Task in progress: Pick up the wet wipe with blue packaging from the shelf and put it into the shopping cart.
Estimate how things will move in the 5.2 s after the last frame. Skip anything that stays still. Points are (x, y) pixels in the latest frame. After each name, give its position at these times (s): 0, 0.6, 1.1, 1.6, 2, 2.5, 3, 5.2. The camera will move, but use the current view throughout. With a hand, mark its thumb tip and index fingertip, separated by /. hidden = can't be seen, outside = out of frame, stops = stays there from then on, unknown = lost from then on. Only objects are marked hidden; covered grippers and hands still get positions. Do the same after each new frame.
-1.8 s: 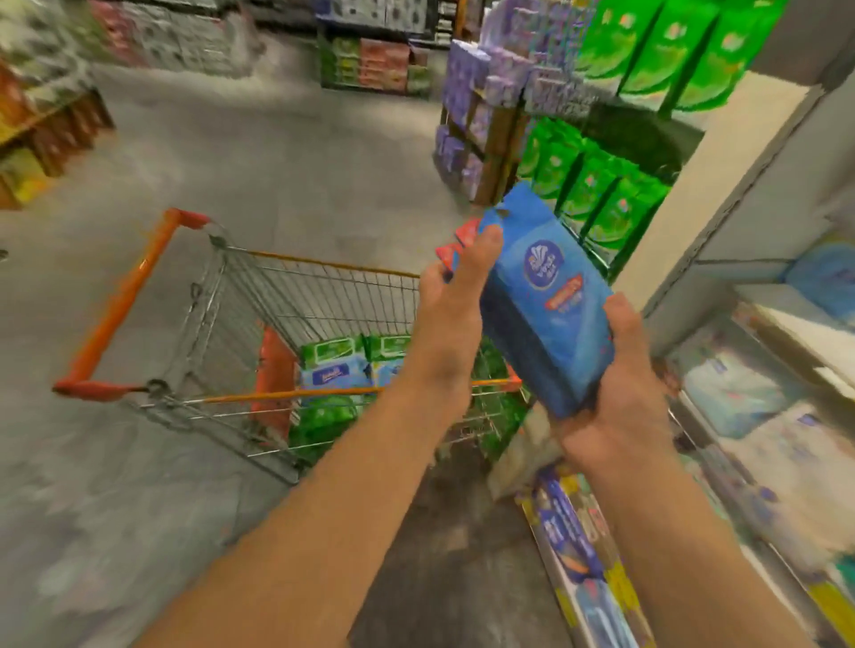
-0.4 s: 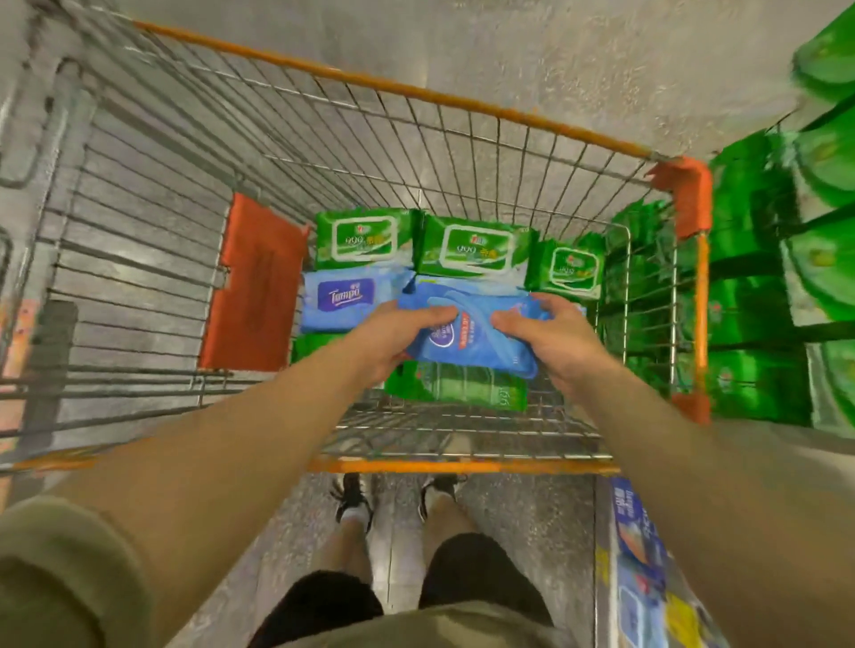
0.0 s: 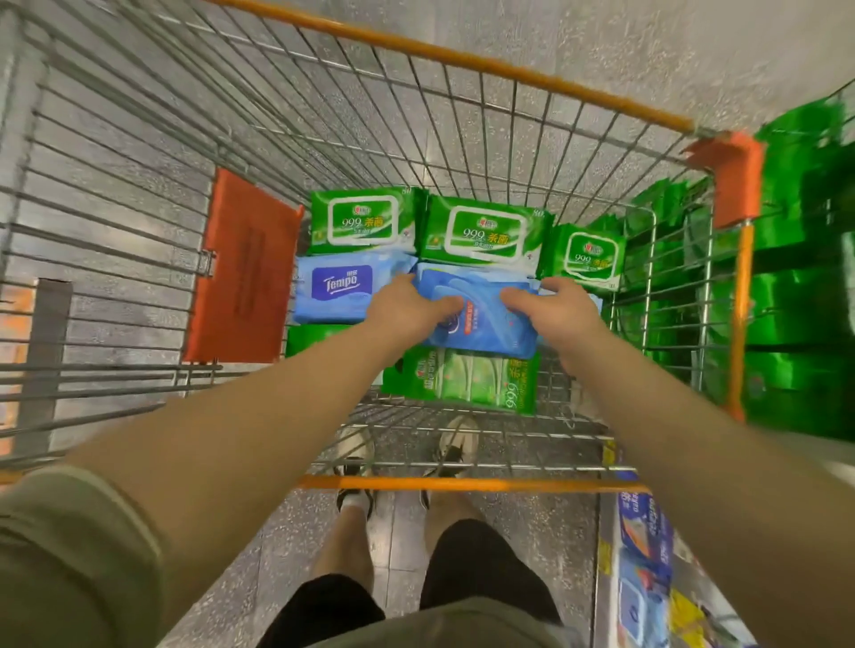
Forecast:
left hand: (464, 299)/(429, 289) (581, 222)/(466, 33) unknown
right hand: (502, 288)/(541, 279) (681, 190)/(734, 144) unknown

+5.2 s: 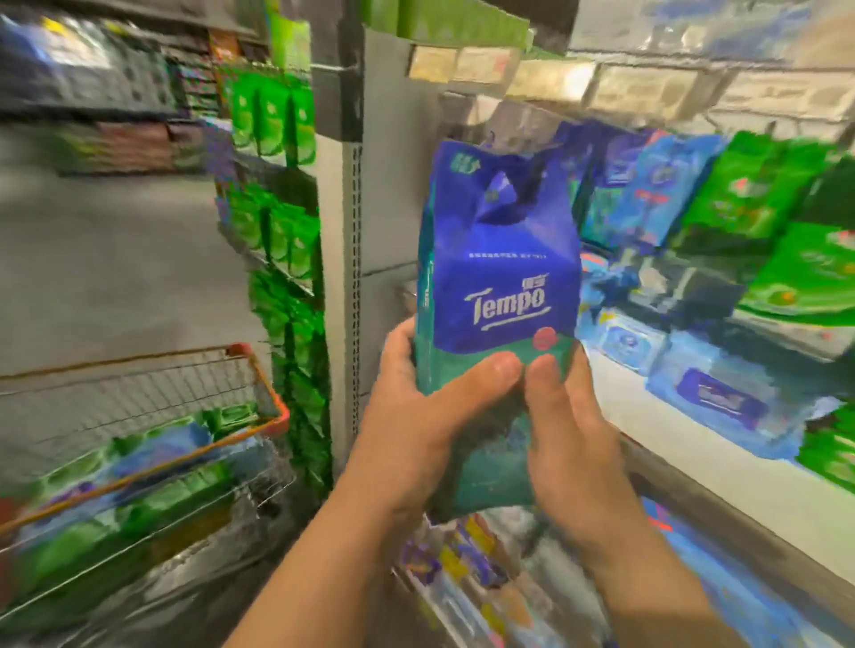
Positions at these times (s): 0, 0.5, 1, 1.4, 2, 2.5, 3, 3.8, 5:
blue and teal Tempo wet wipe pack: (501, 327) (62, 348) (49, 304) outside (101, 343) (172, 413) (166, 420) stops
left hand: (518, 385)/(470, 324) (49, 349)/(84, 353) (40, 291)/(70, 309) outside/(28, 272) (50, 346)/(60, 352) (148, 423)/(147, 429) (142, 359)/(115, 368) (180, 260)/(201, 247) outside/(838, 545)

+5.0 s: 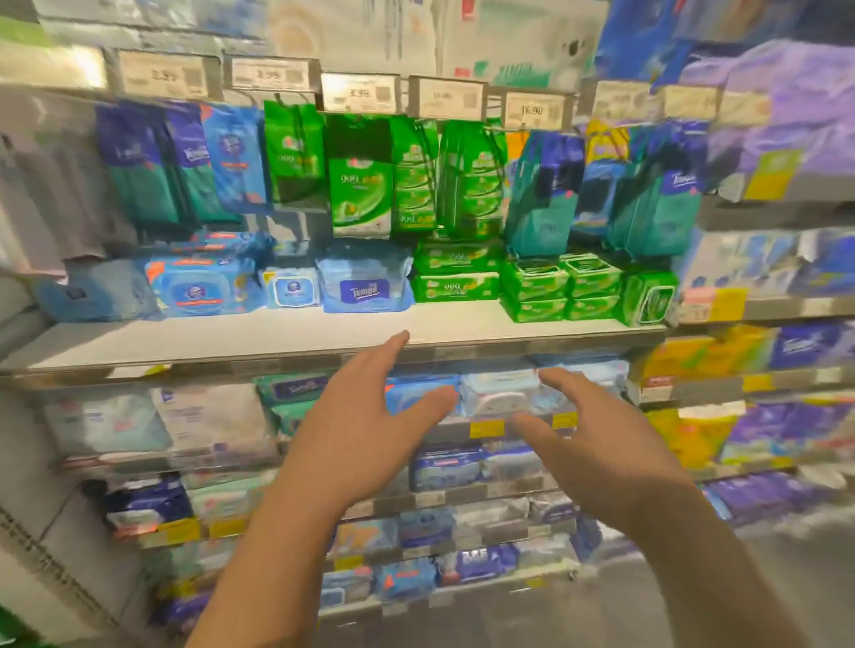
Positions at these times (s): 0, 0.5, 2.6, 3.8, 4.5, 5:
blue and teal Tempo wet wipe bundle: (545, 194) (545, 194) (324, 288) hidden outside outside
left hand: (449, 385)/(408, 320) (503, 278)/(486, 251) (360, 345)/(259, 328) unknown
right hand: (515, 405)/(533, 360) (567, 290)/(583, 271) (375, 333)/(339, 339) unknown

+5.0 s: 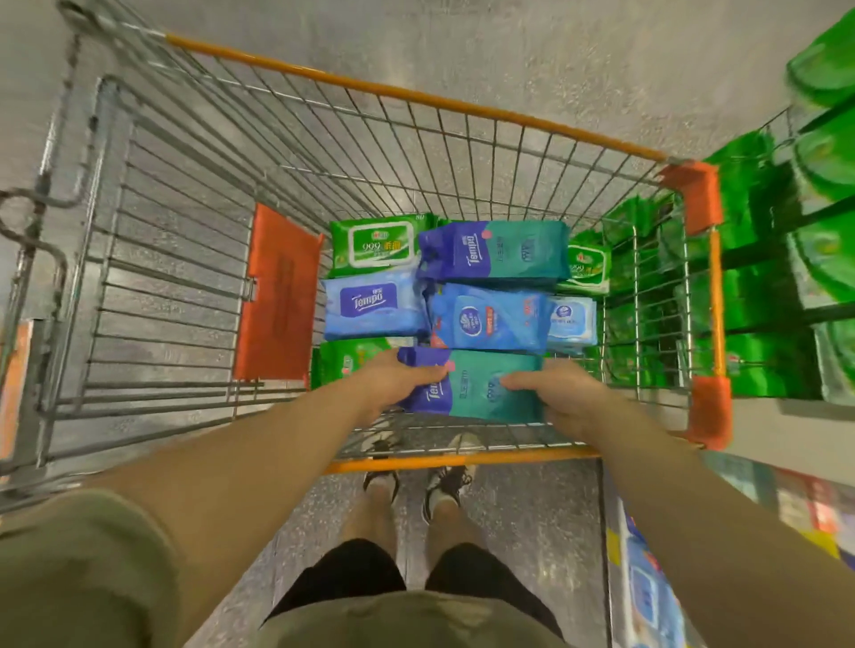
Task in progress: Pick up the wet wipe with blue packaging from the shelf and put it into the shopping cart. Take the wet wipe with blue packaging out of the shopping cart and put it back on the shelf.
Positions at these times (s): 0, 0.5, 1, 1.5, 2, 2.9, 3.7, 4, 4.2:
blue and teal Tempo wet wipe pack: (496, 251) (496, 251) (496, 251) (496, 251) (496, 251) (491, 248) (520, 210) (613, 130) (835, 37)
left hand: (451, 375)/(443, 372) (526, 204)/(429, 120) unknown
right hand: (496, 390)/(497, 378) (631, 198)/(658, 154) unknown

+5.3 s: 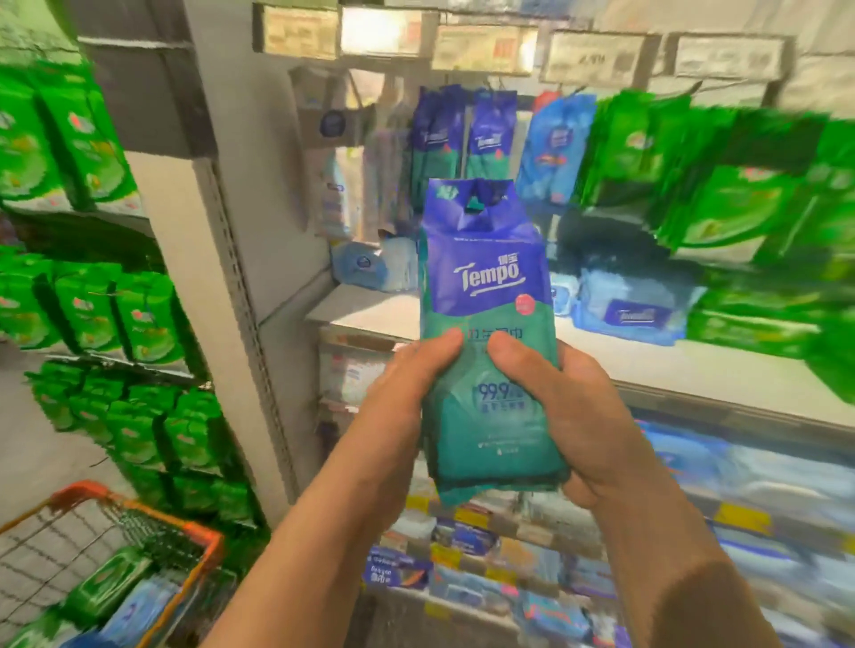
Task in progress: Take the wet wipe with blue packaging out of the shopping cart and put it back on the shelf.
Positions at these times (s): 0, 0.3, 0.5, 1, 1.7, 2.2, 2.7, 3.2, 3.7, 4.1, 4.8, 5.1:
blue and teal Tempo wet wipe pack: (490, 334) (608, 316) (565, 286) (439, 188) (429, 138) (434, 144) (450, 143) (461, 138) (461, 140) (461, 140) hidden hidden
blue and teal Tempo wet wipe pack: hidden hidden (481, 254) (410, 223) (399, 199) (402, 198) (406, 194) (412, 202) (421, 197) (440, 193) (471, 158) (474, 165)
left hand: (463, 344)/(475, 340) (542, 316)/(549, 325) (517, 286)/(520, 303) (434, 227)/(438, 228) (406, 208)/(407, 201) (409, 205)/(403, 201) (418, 206)/(405, 200) (422, 210)/(411, 206) (427, 206)/(422, 203) (440, 201)/(439, 196) (447, 169)/(454, 146) (462, 187)/(469, 169)
right hand: (492, 347)/(469, 341) (587, 327)/(543, 326) (553, 296)/(519, 297) (468, 216)/(452, 213) (465, 159)/(466, 150) (468, 182)/(470, 176) (467, 186)/(466, 193) (466, 164)/(478, 183) (461, 213)/(475, 219) (447, 216)/(438, 213) (471, 194)/(472, 180) (478, 202)/(476, 194)

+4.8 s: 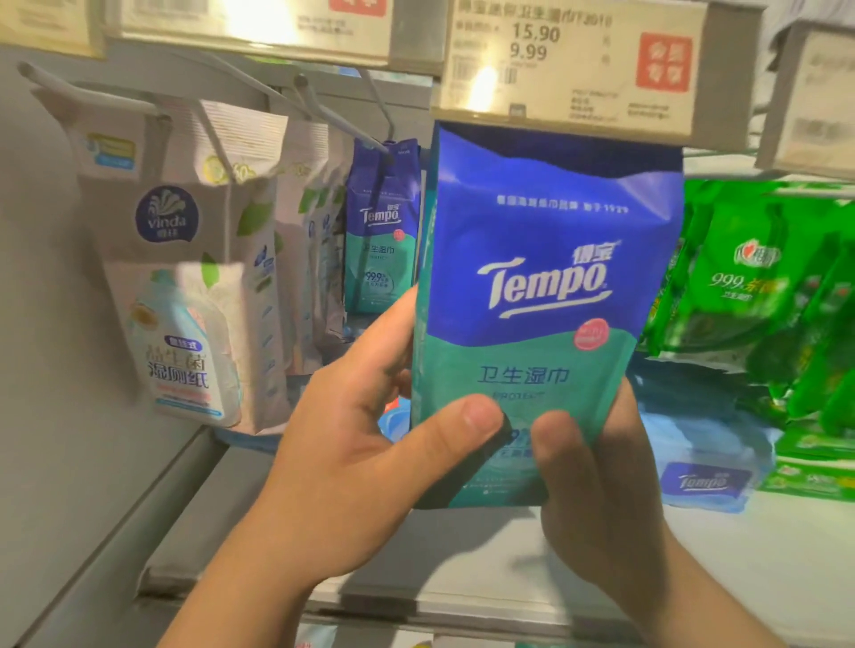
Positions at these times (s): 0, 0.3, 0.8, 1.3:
blue and teal Tempo wet wipe pack: (534, 321) (506, 304) (484, 273) (464, 249)
left hand: (499, 375)/(492, 291) (495, 362)/(494, 311) (457, 365)/(456, 350) (444, 305)/(439, 344)
right hand: (529, 392)/(518, 350) (522, 382)/(503, 349) (487, 346)/(469, 362) (463, 293)/(446, 330)

